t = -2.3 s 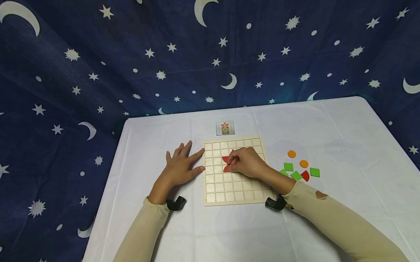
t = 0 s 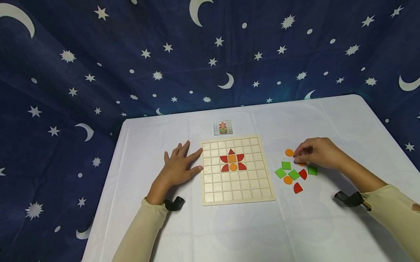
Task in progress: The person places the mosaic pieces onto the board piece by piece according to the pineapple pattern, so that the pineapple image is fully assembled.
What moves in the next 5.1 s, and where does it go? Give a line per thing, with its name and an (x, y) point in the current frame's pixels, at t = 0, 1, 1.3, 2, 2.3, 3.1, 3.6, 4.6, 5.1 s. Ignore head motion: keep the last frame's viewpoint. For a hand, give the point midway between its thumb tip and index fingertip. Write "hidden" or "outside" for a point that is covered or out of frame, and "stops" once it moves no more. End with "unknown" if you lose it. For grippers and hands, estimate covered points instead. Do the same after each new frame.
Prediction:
green square tile: (286, 165) (285, 166) (277, 162) (241, 172) (235, 174) stops
right hand: (297, 159) (291, 166) (283, 163) (247, 172) (240, 175) (241, 177) (244, 174) (290, 154) (287, 157)

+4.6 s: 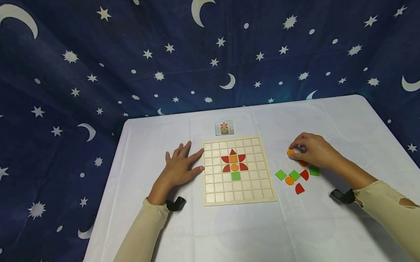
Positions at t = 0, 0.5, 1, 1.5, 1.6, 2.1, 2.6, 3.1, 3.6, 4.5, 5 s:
orange round tile: (291, 153) (289, 154) (260, 169) (245, 175) stops
orange round tile: (303, 163) (303, 163) (303, 163) (303, 163) (303, 163) (303, 163) (303, 163) (303, 163) (303, 163) (271, 161) (242, 171)
right hand: (292, 155) (288, 157) (261, 172) (246, 178) (246, 178) (247, 178) (263, 170) (301, 163) (305, 165) (272, 164) (242, 175)

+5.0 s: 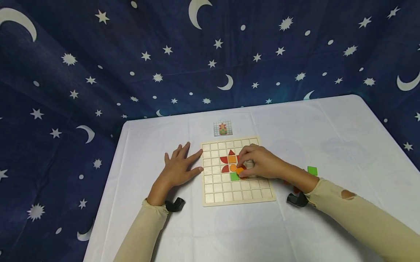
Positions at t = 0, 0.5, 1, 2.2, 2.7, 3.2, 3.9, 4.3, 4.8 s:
orange round tile: (240, 171) (227, 176) stops
orange round tile: (288, 181) (288, 181) (288, 181) (288, 181) (288, 180) (285, 173) (262, 172) (241, 183) (235, 185)
right hand: (240, 175) (226, 180) (225, 179) (275, 169) (290, 183) (287, 178) (263, 177) (243, 187) (237, 188)

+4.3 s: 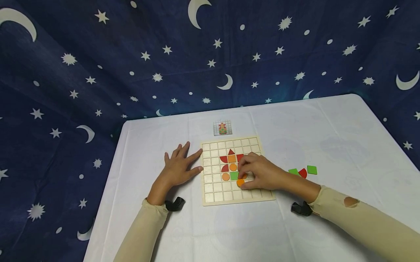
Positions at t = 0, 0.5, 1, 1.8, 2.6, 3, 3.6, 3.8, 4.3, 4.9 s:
green square tile: (278, 172) (278, 172) (278, 172) (276, 172) (275, 173) (275, 168) (255, 179) (250, 182) (246, 184) (245, 185)
right hand: (242, 186) (236, 188) (239, 187) (277, 176) (281, 178) (280, 173) (260, 183) (255, 186) (251, 187) (250, 187)

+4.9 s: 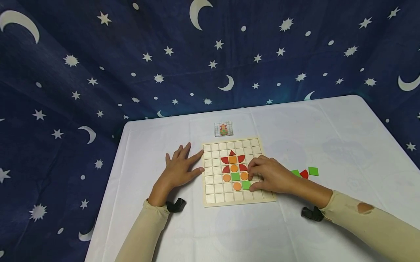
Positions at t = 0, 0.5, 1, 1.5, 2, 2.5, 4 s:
green square tile: (295, 173) (295, 173) (295, 174) (295, 174) (292, 173) (259, 176) (227, 187)
right hand: (251, 188) (254, 187) (284, 177) (298, 178) (295, 177) (261, 181) (231, 190)

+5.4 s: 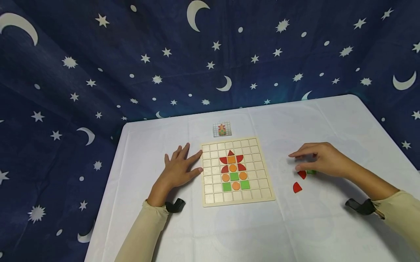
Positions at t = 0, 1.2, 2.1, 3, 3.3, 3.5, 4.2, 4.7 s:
green square tile: (311, 172) (307, 164) (246, 186) (237, 196) stops
right hand: (294, 165) (310, 164) (250, 186) (241, 196) (241, 195) (241, 196) (245, 194) (279, 173)

